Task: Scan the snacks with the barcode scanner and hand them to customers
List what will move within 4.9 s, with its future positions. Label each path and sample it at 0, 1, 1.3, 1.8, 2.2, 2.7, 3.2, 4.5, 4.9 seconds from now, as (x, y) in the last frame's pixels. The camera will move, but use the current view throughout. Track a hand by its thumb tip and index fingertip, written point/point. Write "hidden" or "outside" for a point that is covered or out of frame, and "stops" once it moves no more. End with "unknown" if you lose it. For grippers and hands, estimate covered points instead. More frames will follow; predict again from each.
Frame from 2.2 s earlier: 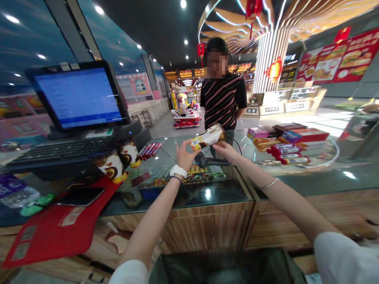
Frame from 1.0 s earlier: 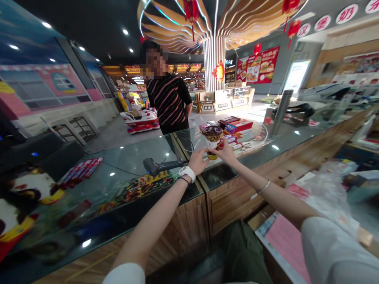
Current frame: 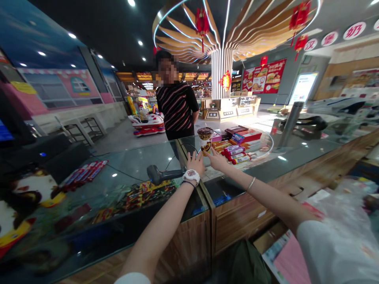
white and yellow snack cup: (39, 190) (39, 190) (39, 190) (39, 190) (39, 190) (39, 190) (44, 195) hidden (143, 156)
left hand: (203, 163)/(205, 154) (204, 164)/(203, 152) (199, 161)/(198, 148) unknown
right hand: (212, 161)/(204, 150) (206, 152)/(202, 143) (204, 157)/(200, 145) (167, 182)/(161, 164) (123, 201)/(110, 186) (79, 211)/(73, 192) (64, 210)/(62, 189) (132, 193)/(118, 173) (160, 170)/(160, 153)

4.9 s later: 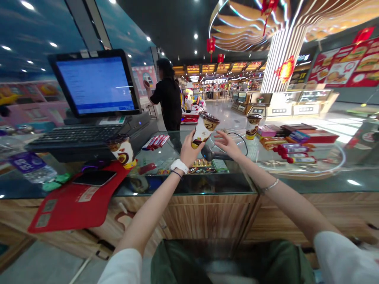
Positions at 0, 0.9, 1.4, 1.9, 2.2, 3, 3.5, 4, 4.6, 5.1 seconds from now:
white and yellow snack cup: (204, 129) (219, 133) (219, 136) (221, 135) (220, 137) (208, 130) (206, 132) (205, 133) (200, 135) (201, 134)
black handheld barcode scanner: (211, 155) (211, 155) (211, 155) (211, 155) (211, 155) (211, 155) (211, 152) (215, 146) (216, 144) (212, 146)
left hand: (203, 142)/(196, 129) (211, 143)/(204, 129) (204, 144)/(205, 135) (211, 147)/(207, 134) (208, 146)/(207, 134) (198, 139)/(195, 131) (195, 141)/(194, 134) (195, 142)/(194, 135) (193, 143)/(192, 139) (192, 143)/(191, 137)
right hand: (213, 144)/(214, 131) (227, 136)/(232, 123) (225, 136)/(228, 124) (227, 137)/(231, 122) (225, 141)/(228, 124) (219, 145)/(221, 133) (214, 161)/(209, 152) (218, 154)/(218, 150) (216, 152)/(217, 149) (216, 156)/(214, 147)

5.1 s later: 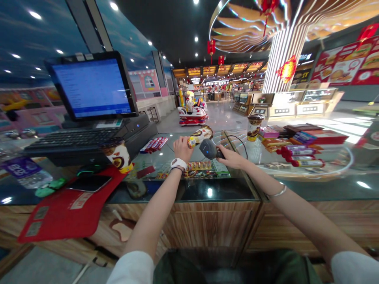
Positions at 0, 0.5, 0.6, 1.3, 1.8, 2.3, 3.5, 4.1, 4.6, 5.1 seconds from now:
white and yellow snack cup: (200, 136) (201, 134) (201, 133) (226, 131) (267, 137) (279, 139) (265, 136) (257, 129) (255, 129) (257, 133)
black handheld barcode scanner: (211, 150) (205, 161) stops
left hand: (191, 146)/(190, 139) (192, 144)/(189, 137) (192, 144)/(189, 136) (218, 143)/(211, 135) (256, 152)/(250, 141) (268, 160)/(270, 142) (260, 162)/(261, 148) (259, 150)/(255, 137) (256, 150)/(254, 140) (246, 148)/(248, 137)
right hand: (216, 159)/(213, 150) (211, 166)/(205, 157) (210, 166)/(204, 157) (226, 145)/(229, 140) (261, 148)/(269, 139) (270, 147)/(289, 134) (266, 164)/(263, 147) (261, 149)/(256, 135) (260, 151)/(256, 138) (253, 150)/(250, 136)

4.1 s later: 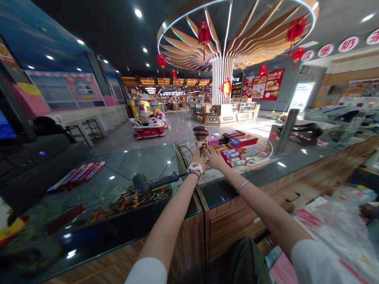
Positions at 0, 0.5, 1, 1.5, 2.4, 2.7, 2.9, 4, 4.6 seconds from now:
white and yellow snack cup: (8, 221) (8, 221) (8, 221) (8, 221) outside (6, 223) (4, 222) (88, 181) (152, 153)
left hand: (207, 162)/(203, 150) (205, 163)/(203, 153) (194, 163)/(195, 152) (149, 188)/(153, 172) outside outside outside (93, 197)/(63, 186) (144, 169)/(140, 154)
right hand: (208, 161)/(204, 149) (208, 162)/(204, 151) (200, 164)/(196, 151) (158, 184)/(151, 169) (19, 237)/(26, 204) (20, 237)/(31, 206) unknown

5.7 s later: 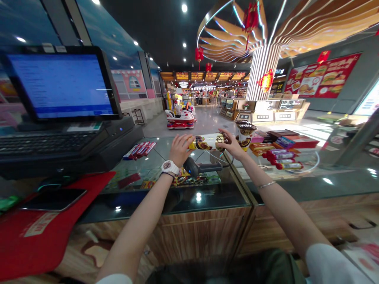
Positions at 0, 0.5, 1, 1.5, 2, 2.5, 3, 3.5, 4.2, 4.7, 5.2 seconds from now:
white and yellow snack cup: (208, 142) (207, 141) (206, 141) (206, 142) (210, 143) (210, 143) (210, 144) (211, 147) (209, 146) (208, 145) (200, 143)
left hand: (193, 148)/(195, 137) (194, 149)/(193, 136) (192, 148)/(193, 136) (195, 149)/(194, 137) (198, 152)/(198, 139) (199, 151)/(197, 141) (200, 152)/(197, 140) (199, 153)/(200, 143) (194, 152)/(200, 143) (194, 152)/(197, 143) (187, 151)/(189, 143)
right hand: (217, 145)/(218, 129) (215, 152)/(217, 128) (212, 150)/(216, 129) (216, 148)/(210, 135) (214, 150)/(210, 135) (211, 152)/(206, 138) (213, 151)/(207, 140) (211, 153)/(207, 139) (210, 153)/(205, 140) (208, 152)/(204, 139) (205, 176)/(198, 159)

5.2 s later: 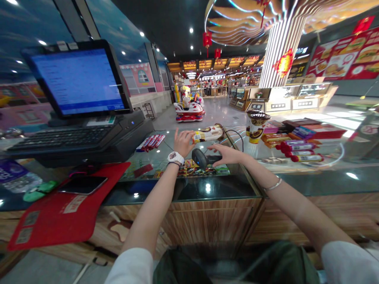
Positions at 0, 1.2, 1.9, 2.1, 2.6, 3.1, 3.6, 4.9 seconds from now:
white and yellow snack cup: (207, 134) (199, 132) (200, 132) (199, 132) (201, 130) (209, 127) (243, 131) (267, 136)
black handheld barcode scanner: (204, 159) (214, 134) (212, 137) (210, 139) (205, 152) stops
left hand: (194, 142)/(197, 135) (188, 141)/(189, 135) (189, 141)/(189, 136) (189, 141)/(189, 135) (189, 140)/(189, 133) (197, 138)/(196, 131) (230, 141)/(227, 133) (258, 153)/(261, 146)
right hand: (212, 167)/(206, 150) (216, 142)/(218, 140) (214, 145)/(218, 144) (214, 147)/(215, 143) (211, 160)/(208, 152) (210, 150)/(211, 142) (241, 141)/(243, 132) (265, 149)/(273, 139)

